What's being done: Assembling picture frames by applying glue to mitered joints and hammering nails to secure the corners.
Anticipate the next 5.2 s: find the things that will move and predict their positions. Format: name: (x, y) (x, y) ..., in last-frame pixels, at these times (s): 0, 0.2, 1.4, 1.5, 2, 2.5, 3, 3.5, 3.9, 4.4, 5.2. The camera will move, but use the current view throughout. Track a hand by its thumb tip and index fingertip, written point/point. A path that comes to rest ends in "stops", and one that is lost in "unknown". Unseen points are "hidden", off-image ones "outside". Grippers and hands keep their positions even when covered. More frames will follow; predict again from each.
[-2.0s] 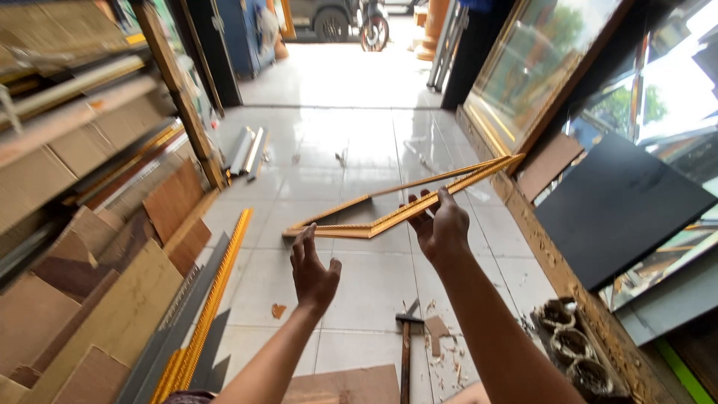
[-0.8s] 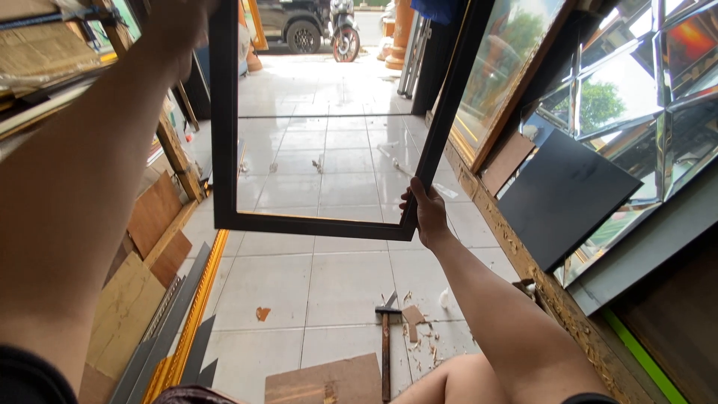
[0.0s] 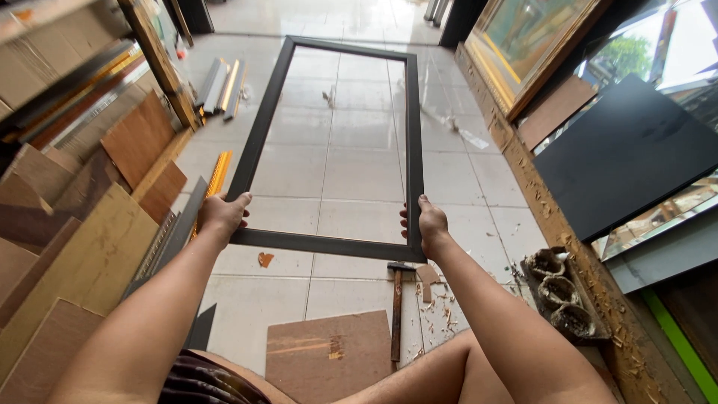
gold picture frame with dark grey back: (339, 140) (348, 181) (349, 185) stops
small dark nail: hidden hidden hidden hidden hidden hidden hidden hidden hidden (450, 264) (332, 267)
left hand: (249, 197)/(244, 203) (269, 220)/(266, 228) (304, 259)/(287, 244) (325, 287)/(315, 264) (341, 319)/(335, 281) (341, 321)/(336, 284) (346, 317)/(337, 286) (350, 315)/(339, 283) (351, 314)/(340, 282) (349, 314)/(339, 285) (343, 315)/(337, 286)
right hand: (424, 196)/(405, 204) (421, 226)/(404, 234) (358, 253)/(359, 264) (358, 258)/(360, 268) (455, 259)/(458, 264) (450, 284)/(446, 278) (454, 285)/(454, 281) (506, 288)/(507, 287) (489, 282)/(492, 280) (455, 269)/(457, 268) (338, 277)/(334, 272)

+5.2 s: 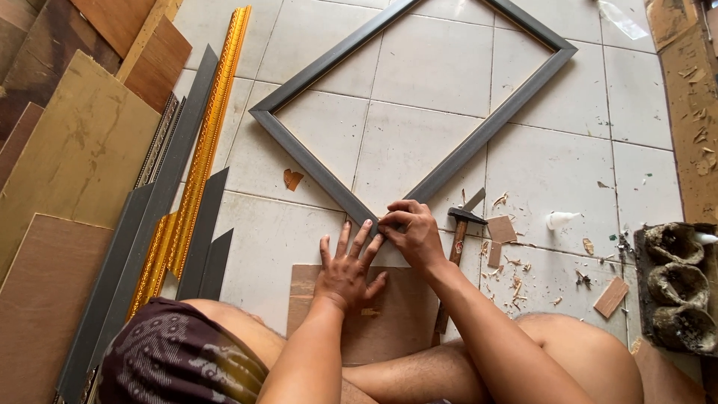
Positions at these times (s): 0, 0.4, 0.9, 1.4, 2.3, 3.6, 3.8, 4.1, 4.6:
hammer with wooden handle: (455, 252) (455, 252) (455, 252) (463, 256) (444, 269) (448, 273) (449, 278) (446, 260) (415, 261)
small square plywood piece: (501, 229) (501, 229) (501, 229) (501, 229) (501, 229) (380, 238) (382, 239) (383, 245) (383, 245)
left hand: (383, 275)/(381, 237) (384, 275)/(381, 238) (384, 276)/(381, 239) (378, 269)/(373, 240) (354, 233)/(338, 227) (356, 231)/(347, 230) (357, 233)/(348, 232) (362, 254)/(355, 236) (368, 278)/(376, 244)
right hand: (383, 228)/(380, 221) (384, 227)/(381, 221) (384, 224)/(383, 216) (453, 245)/(468, 231) (413, 253)/(424, 270) (422, 260)/(430, 242) (436, 292)/(451, 264) (438, 268)/(444, 268) (407, 259)/(390, 227)

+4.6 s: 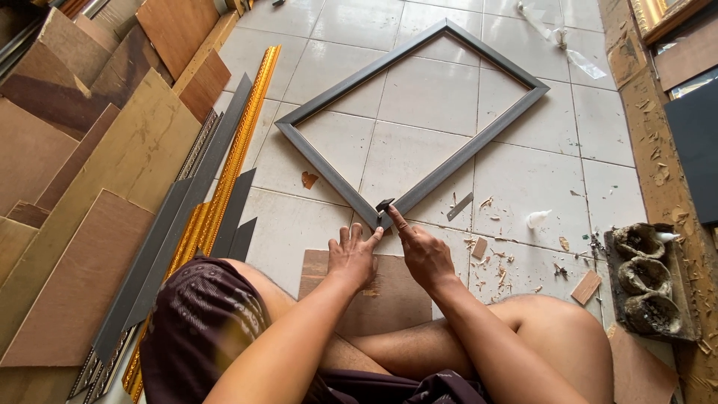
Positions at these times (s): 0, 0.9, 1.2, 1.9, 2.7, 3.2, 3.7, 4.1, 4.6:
hammer with wooden handle: (411, 238) (408, 236) (406, 238) (407, 238) (448, 248) (449, 257) stops
left hand: (371, 259)/(379, 231) (370, 257)/(380, 233) (369, 257)/(381, 233) (368, 256)/(381, 234) (377, 259)/(380, 234) (394, 247)/(398, 231) (394, 255)/(400, 232) stops
right hand: (404, 235)/(391, 208) (404, 233)/(390, 204) (404, 235)/(388, 209) (405, 236)/(388, 207) (448, 229)/(451, 239) (570, 249)/(561, 245) (565, 271)/(565, 263) (573, 267)/(575, 264) (561, 265)/(562, 262)

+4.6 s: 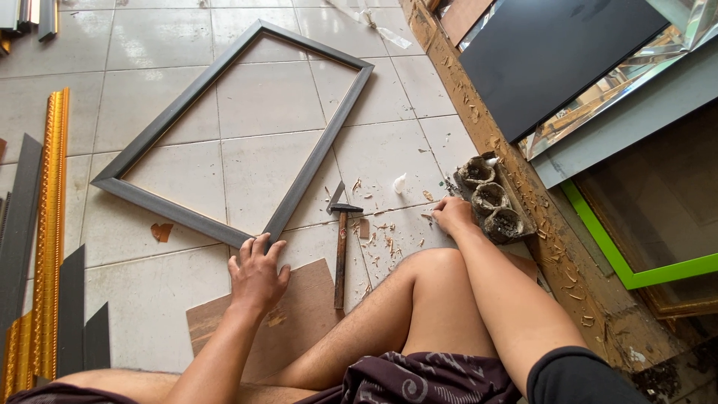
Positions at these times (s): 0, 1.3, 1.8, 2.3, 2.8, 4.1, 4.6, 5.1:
hammer with wooden handle: (341, 249) (341, 249) (341, 249) (341, 249) (341, 249) (341, 249) (345, 236) (292, 249)
small dark nail: (427, 215) (258, 235) (258, 240) (300, 224) (287, 231) (259, 241) stops
left hand: (285, 271)/(283, 245) (265, 286)/(255, 252) (267, 287)/(256, 253) (267, 286)/(258, 254) (266, 287)/(257, 254) (268, 288)/(257, 254) (265, 288)/(259, 255) (261, 286)/(260, 254)
right hand: (434, 215)/(433, 212) (262, 234)/(249, 231) (260, 238)/(248, 210) (301, 228)/(290, 217) (280, 237)/(279, 234) (256, 240)/(252, 234) (327, 235)/(346, 218) (279, 248)/(256, 225)

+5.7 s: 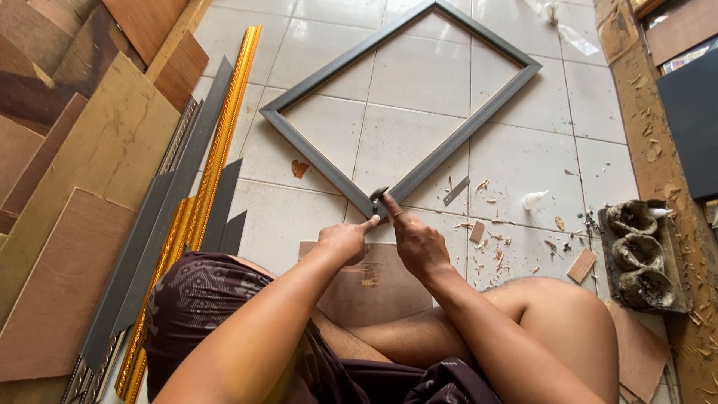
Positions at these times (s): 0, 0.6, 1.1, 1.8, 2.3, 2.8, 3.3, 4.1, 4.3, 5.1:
hammer with wooden handle: (404, 224) (411, 217) (417, 215) (414, 205) (406, 212) (403, 210) (395, 210) stops
left hand: (367, 246)/(374, 219) (368, 249)/(374, 220) (381, 237)/(364, 187) (379, 229)/(370, 201) (378, 226)/(371, 197) (376, 220)/(363, 196) (375, 223)/(363, 200) stops
right hand: (399, 224)/(384, 194) (406, 217)/(397, 187) (411, 220)/(404, 187) (408, 215)/(404, 184) (406, 221)/(397, 190) (402, 222)/(392, 192) (394, 219)/(380, 191) stops

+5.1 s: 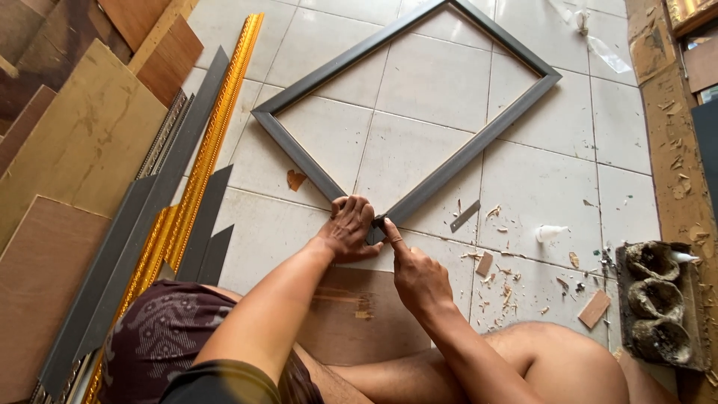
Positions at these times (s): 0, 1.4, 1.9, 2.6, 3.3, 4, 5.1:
gold picture frame with dark grey back: (406, 103) outside (430, 82) (374, 106) (369, 107) (378, 111) (380, 111)
hammer with wooden handle: (404, 254) (447, 285) stops
small white glue bottle: (550, 233) (550, 233) (550, 233) (578, 233) (457, 211) (410, 244) (409, 243)
left hand: (378, 247)/(365, 223) outside (409, 107)/(406, 109) (362, 177)/(366, 172) stops
right hand: (399, 253)/(385, 220) (607, 98)/(551, 104) (485, 155)/(502, 151) (576, 234)/(598, 230) (448, 211)/(447, 204) (406, 247)/(407, 241) (405, 244)/(406, 237)

